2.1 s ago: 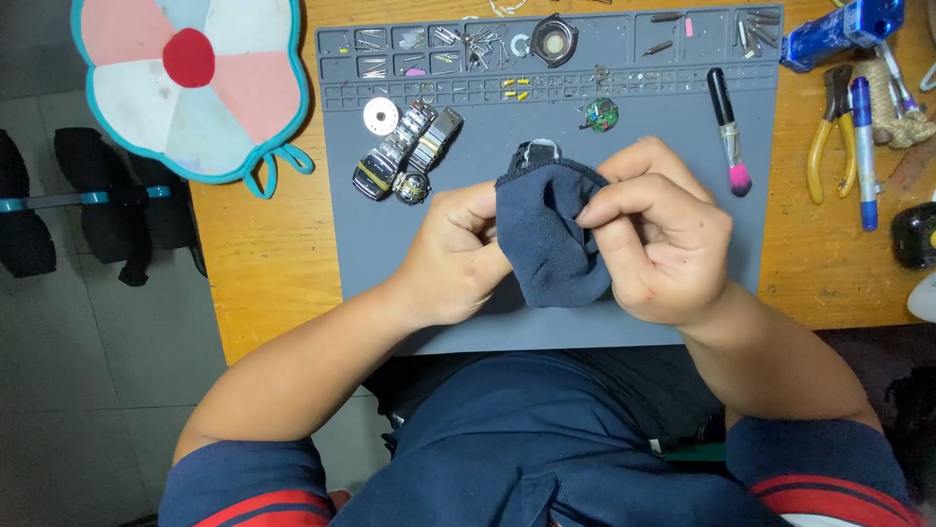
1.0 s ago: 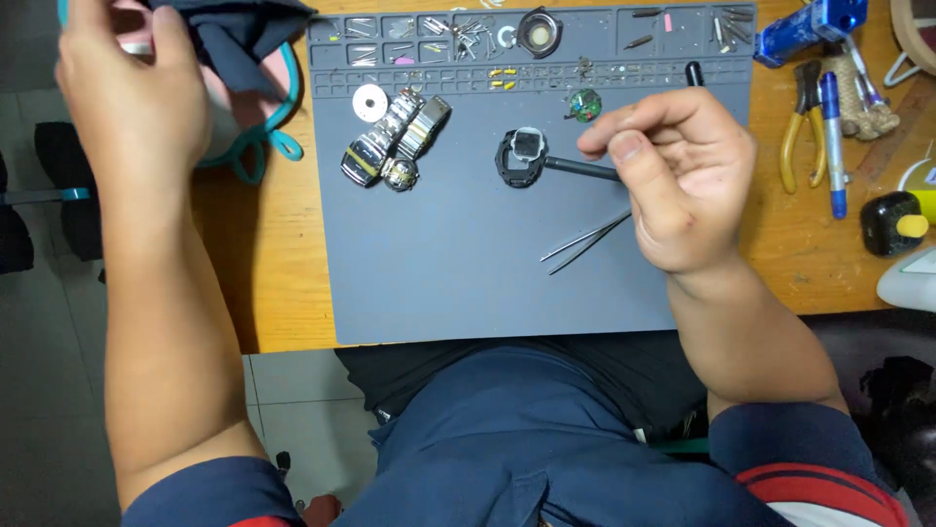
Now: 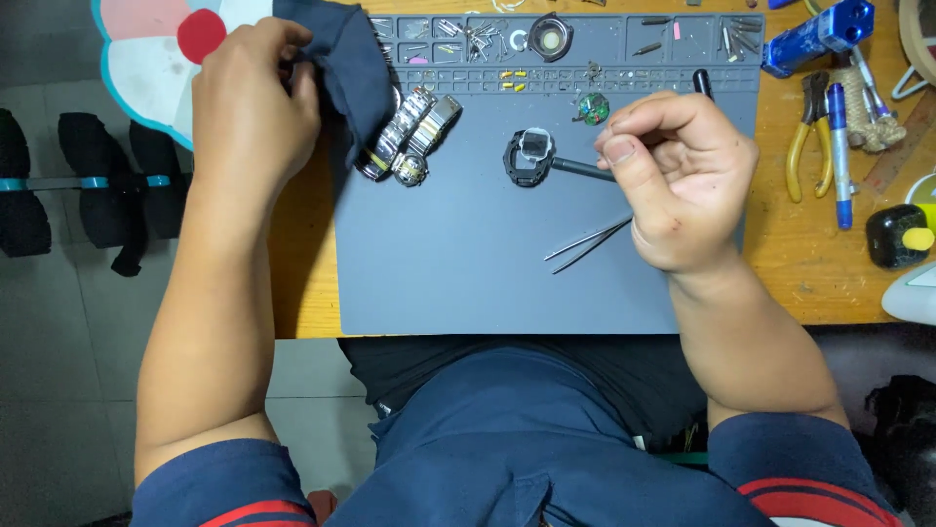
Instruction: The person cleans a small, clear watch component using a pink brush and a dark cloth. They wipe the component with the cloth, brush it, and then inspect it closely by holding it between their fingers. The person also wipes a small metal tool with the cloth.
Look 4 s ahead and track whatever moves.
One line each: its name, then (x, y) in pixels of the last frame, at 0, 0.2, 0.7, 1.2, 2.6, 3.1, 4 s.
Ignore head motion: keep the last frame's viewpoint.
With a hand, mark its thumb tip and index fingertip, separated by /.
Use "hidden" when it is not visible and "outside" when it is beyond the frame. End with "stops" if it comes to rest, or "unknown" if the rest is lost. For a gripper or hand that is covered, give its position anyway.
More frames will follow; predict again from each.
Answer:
dark navy cloth: (345, 62) (333, 71) (318, 81) (214, 28) stops
pink brush with black handle: (702, 82) (702, 82) (702, 82) hidden (704, 124) (636, 48) (657, 64)
small clear watch film: (600, 149) (598, 150) (600, 151) (645, 112) (574, 74) (567, 55) (565, 68)
left hand: (307, 70)/(302, 41) (228, 53)/(273, 44) (265, 83)/(299, 64) (154, 106)/(152, 26) (572, 94)/(566, 57) (569, 76)/(563, 40) (563, 91)/(563, 49)
right hand: (612, 136)/(618, 132) (613, 137)/(618, 133) (612, 137)/(620, 136) (669, 98)/(681, 85) (687, 139)/(711, 86) (622, 53)/(627, 40) (645, 68)/(659, 50)

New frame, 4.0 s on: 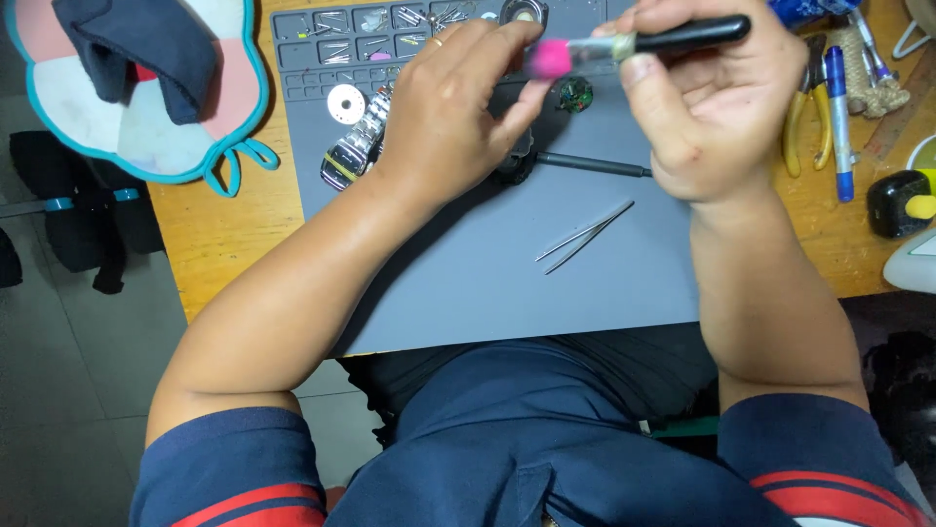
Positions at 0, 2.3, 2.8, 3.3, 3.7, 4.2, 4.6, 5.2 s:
pink brush with black handle: (641, 44) hidden hidden hidden (667, 119) (665, 115) (751, 67) (697, 85)
small clear watch film: (538, 56) hidden hidden outside (573, 141) (583, 144) (574, 115) (567, 97)
left hand: (539, 81)/(534, 35) (544, 74)/(531, 65) (553, 89)/(545, 70) (545, 105)/(554, 59) (592, 170)/(583, 98) (590, 175)/(591, 115) (583, 142)/(582, 85) (570, 120)/(560, 82)

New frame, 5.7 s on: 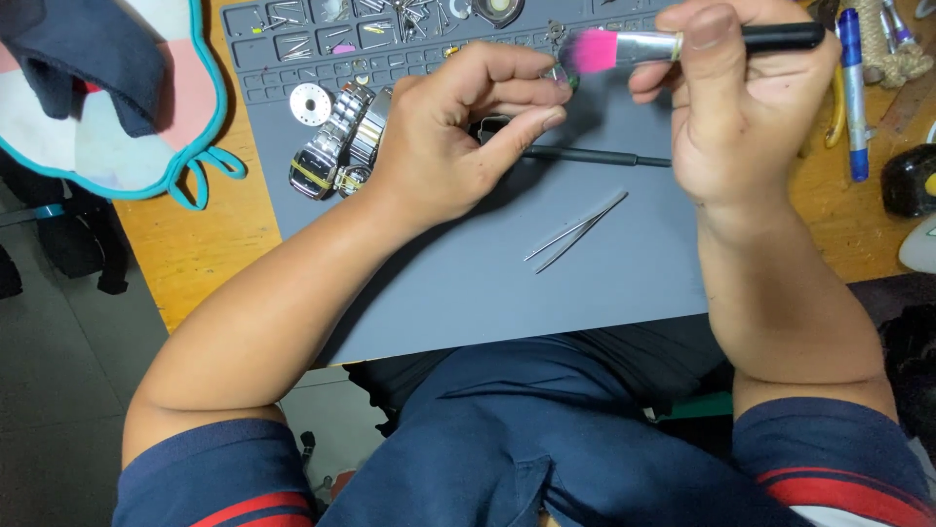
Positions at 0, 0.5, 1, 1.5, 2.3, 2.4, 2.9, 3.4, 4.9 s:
pink brush with black handle: (687, 44) (665, 74) (655, 88) (686, 78) (695, 52) (667, 84) (710, 65) (681, 95) (660, 92)
small clear watch film: (553, 88) (551, 92) (553, 95) (551, 90) (551, 91) (551, 95) (556, 99) (569, 120) (560, 109)
left hand: (554, 116)/(541, 69) (553, 120)/(548, 64) (564, 132)/(555, 75) (547, 118)/(547, 68) (561, 129)/(547, 68) (562, 131)/(550, 74) (564, 134)/(555, 77) (576, 158)/(577, 92) (567, 145)/(557, 92)
right hand: (705, 30)/(658, 34) (669, 53)/(639, 50) (672, 52)/(639, 59) (686, 53)/(651, 59) (693, 35)/(655, 40) (672, 63)/(636, 60) (703, 32)/(671, 53) (688, 66)/(630, 93) (641, 72)/(633, 73)

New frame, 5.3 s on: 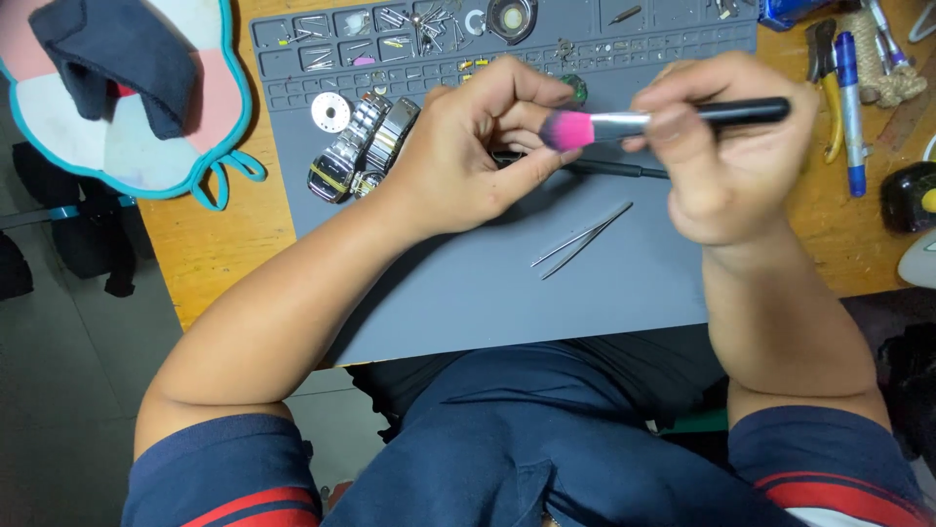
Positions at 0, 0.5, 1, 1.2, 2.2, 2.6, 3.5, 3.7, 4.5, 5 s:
pink brush with black handle: (664, 120) (713, 93) (717, 93) (675, 115) (665, 126) (697, 101) (671, 111) (699, 113) (687, 98) (694, 123)
left hand: (573, 153)/(560, 107) (576, 162)/(567, 117) (572, 155)/(562, 106) (577, 164)/(568, 120) (570, 155)/(578, 108) (569, 148)/(574, 98) stops
right hand: (670, 93)/(652, 94) (703, 76)/(678, 85) (704, 72)/(692, 87) (657, 88)/(649, 100) (662, 99)/(651, 106) (683, 75)/(678, 83) (662, 93)/(653, 94) (686, 95)/(675, 94) (678, 74)/(668, 85) (674, 106)/(666, 108)

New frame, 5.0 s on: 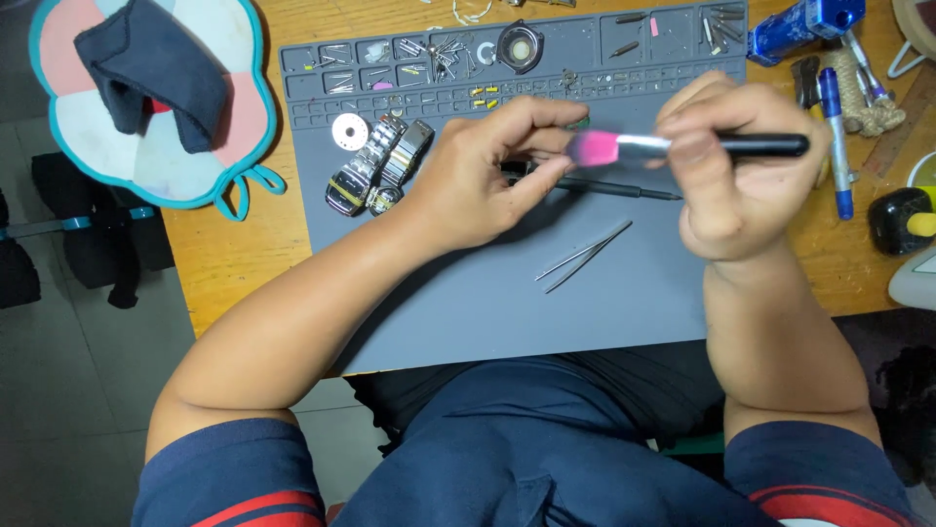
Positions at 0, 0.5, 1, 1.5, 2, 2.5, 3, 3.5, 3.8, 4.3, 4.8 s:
pink brush with black handle: (687, 146) (670, 137) (767, 86) (643, 117) stops
small clear watch film: (570, 139) (572, 139) (567, 123) (520, 159) (547, 180) (561, 155) (559, 158) (550, 159) (545, 174) stops
white-framed watch display module: hidden hidden hidden hidden hidden (511, 152) (508, 150) (526, 152) (533, 162) (541, 176) (543, 176)
left hand: (565, 166)/(582, 118) (569, 168)/(581, 121) (560, 150)/(572, 98) (532, 177)/(527, 134) (549, 192)/(543, 160) (509, 167)/(523, 119) (511, 170)/(521, 116) (530, 174)/(526, 115) (539, 189)/(529, 125) (547, 192)/(531, 132) (552, 194)/(533, 133)
right hand: (669, 131)/(662, 132) (656, 123)/(652, 120) (769, 49)/(743, 79) (609, 132)/(616, 115) (557, 183)/(553, 190) (569, 133)/(576, 142) (570, 135)/(574, 145) (563, 151)/(560, 149) (563, 162)/(560, 157) (559, 171)/(569, 148) (554, 177)/(569, 146)

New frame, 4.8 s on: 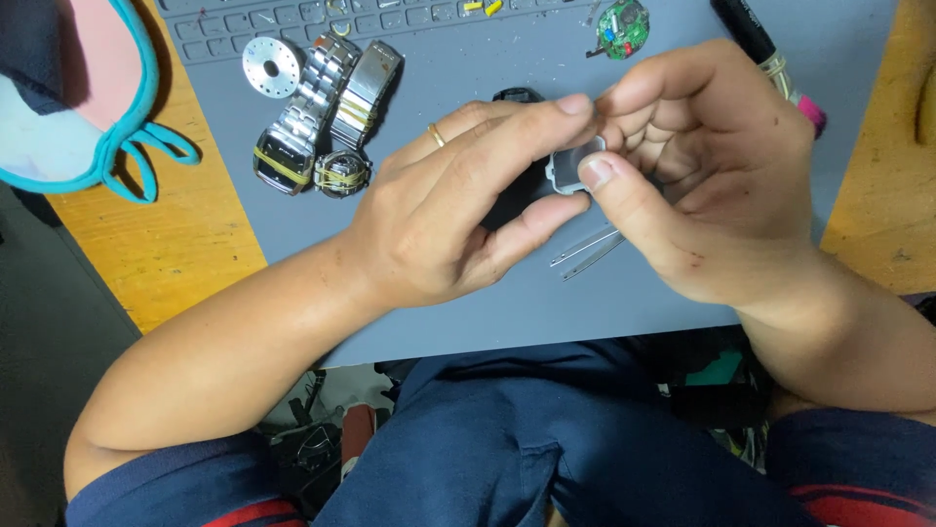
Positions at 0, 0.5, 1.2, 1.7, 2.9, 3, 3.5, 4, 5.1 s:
small clear watch film: (576, 162) (575, 164) (578, 165) (578, 171) (555, 186) stops
white-framed watch display module: (575, 165) (575, 167) (578, 166) (578, 173) (555, 186) stops
left hand: (588, 198)/(566, 113) (588, 198)/(566, 118) (587, 202)/(560, 115) (587, 204)/(573, 126) (552, 196)/(531, 205) (554, 198)/(533, 207) (552, 199)/(537, 209) (560, 210)/(542, 195) (543, 196)/(544, 194)
right hand: (590, 155)/(619, 107) (589, 151)/(613, 109) (649, 121)/(629, 76) (603, 158)/(624, 95) (553, 214)/(564, 147) (555, 214)/(562, 153) (556, 206)/(560, 156) (553, 206)/(555, 153) (551, 201)/(557, 148)

